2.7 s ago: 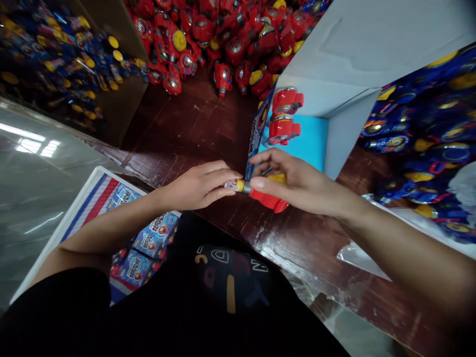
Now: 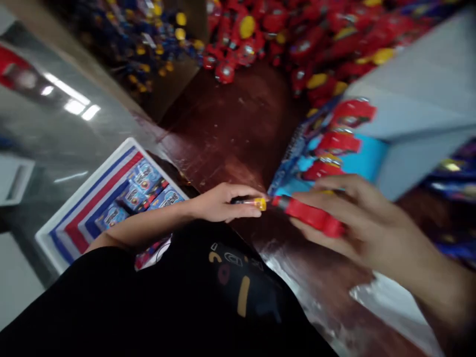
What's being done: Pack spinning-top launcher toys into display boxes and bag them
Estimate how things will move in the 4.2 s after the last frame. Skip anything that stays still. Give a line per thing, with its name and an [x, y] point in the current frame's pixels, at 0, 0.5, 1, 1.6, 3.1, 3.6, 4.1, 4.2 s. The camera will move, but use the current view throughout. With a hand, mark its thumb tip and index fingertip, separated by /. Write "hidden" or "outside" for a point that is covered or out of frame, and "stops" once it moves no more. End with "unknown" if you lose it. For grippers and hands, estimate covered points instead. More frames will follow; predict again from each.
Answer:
red spinning-top launcher toy: [312, 215] [336, 232] [316, 266] [346, 222] [320, 194] stops
red spinning-top launcher toy: hidden hidden hidden hidden [268, 57] [344, 155] [396, 200] [434, 201]
yellow-capped candy tube: hidden [288, 211] [270, 230] [314, 194] hidden hidden hidden hidden
yellow-capped candy tube: hidden hidden hidden hidden [215, 100] [271, 155] [317, 174] [345, 182]
left hand: [281, 216]/[283, 206] [311, 229]/[320, 212] [304, 261]/[276, 244] [318, 215]/[356, 156] [226, 86]/[227, 92] [309, 170]/[297, 165] [358, 197]/[354, 183] [378, 200]/[395, 181]
right hand: [316, 220]/[302, 194] [334, 235]/[338, 221] [321, 256]/[315, 244] [360, 229]/[355, 211] [275, 71]/[269, 28] [331, 160]/[355, 143] [418, 220]/outside [474, 220]/outside

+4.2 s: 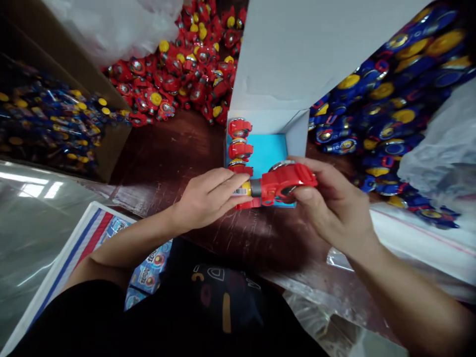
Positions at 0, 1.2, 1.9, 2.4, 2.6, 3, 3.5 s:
red spinning-top launcher toy: [286, 182] [300, 202] stops
red spinning-top launcher toy: hidden hidden [193, 101] [218, 161] [268, 196] [305, 185] [395, 157]
yellow-capped candy tube: hidden hidden [115, 131] [183, 183] [221, 199] [246, 188] [325, 159]
left hand: [262, 194]/[265, 177] [184, 150]/[174, 133] [134, 132]/[131, 122] [202, 182]/[210, 175] [239, 203]/[244, 188] [273, 198]/[277, 186] [330, 209]/[345, 182]

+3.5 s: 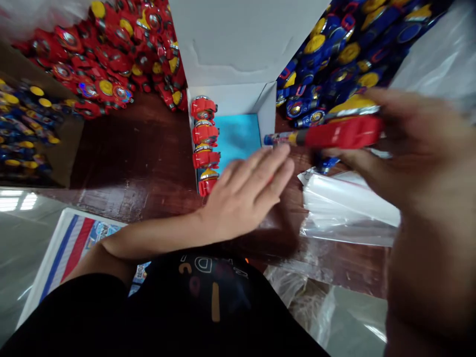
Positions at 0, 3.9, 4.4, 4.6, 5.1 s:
red spinning-top launcher toy: [344, 129] [262, 154] stops
left hand: [287, 190]/[298, 160] [226, 118]/[232, 103] unknown
right hand: [324, 155]/[346, 101] [233, 125]/[235, 109] [319, 88]/[345, 67] [303, 126]/[319, 101] [304, 145]/[355, 103]

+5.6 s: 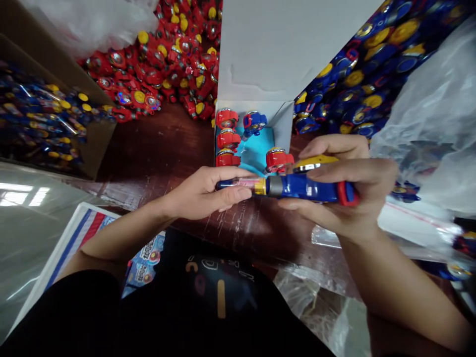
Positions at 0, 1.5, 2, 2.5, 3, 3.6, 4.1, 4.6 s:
blue spinning-top launcher toy: [312, 184] [250, 134] [257, 136] stops
blue spinning-top launcher toy: hidden hidden [304, 116] [298, 146] [315, 168] [305, 173] [310, 235] [350, 171]
yellow-capped candy tube: hidden hidden hidden [242, 162] [259, 183] [249, 183] [243, 212] [271, 157]
right hand: [290, 200]/[317, 171] [264, 139]/[258, 136] [305, 122]/[320, 111] [300, 174]/[328, 116] [309, 179]/[328, 141] [293, 182]/[310, 145] [286, 241]/[296, 218] [311, 188]/[328, 149]

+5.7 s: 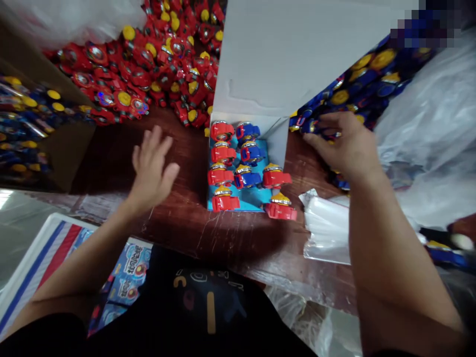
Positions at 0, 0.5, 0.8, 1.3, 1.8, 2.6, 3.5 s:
blue spinning-top launcher toy: [248, 178] [248, 178] [248, 178] [248, 178] [248, 178] [248, 178] [258, 179]
blue spinning-top launcher toy: [325, 129] [322, 160] [319, 194] [310, 294] [284, 247] [269, 270] [285, 227]
yellow-capped candy tube: hidden hidden hidden [235, 252] [234, 238] [226, 255] [254, 217]
left hand: [188, 164]/[183, 134] [67, 152]/[52, 146] [91, 143]/[89, 153] [265, 272]/[271, 251] [257, 248]/[264, 233] [247, 263]/[243, 250] [271, 188]/[273, 179]

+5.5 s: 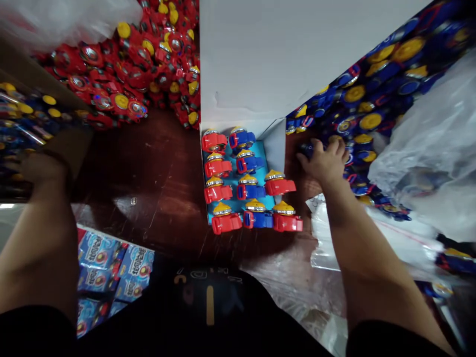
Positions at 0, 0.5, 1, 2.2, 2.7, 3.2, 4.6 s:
blue spinning-top launcher toy: [314, 150] [318, 182] [338, 341] outside [293, 247] [366, 141] [270, 151]
yellow-capped candy tube: hidden hidden [163, 205] [225, 293] [227, 232] [290, 133] hidden
yellow-capped candy tube: hidden hidden [124, 183] [124, 183] [124, 183] [124, 183] [205, 211]

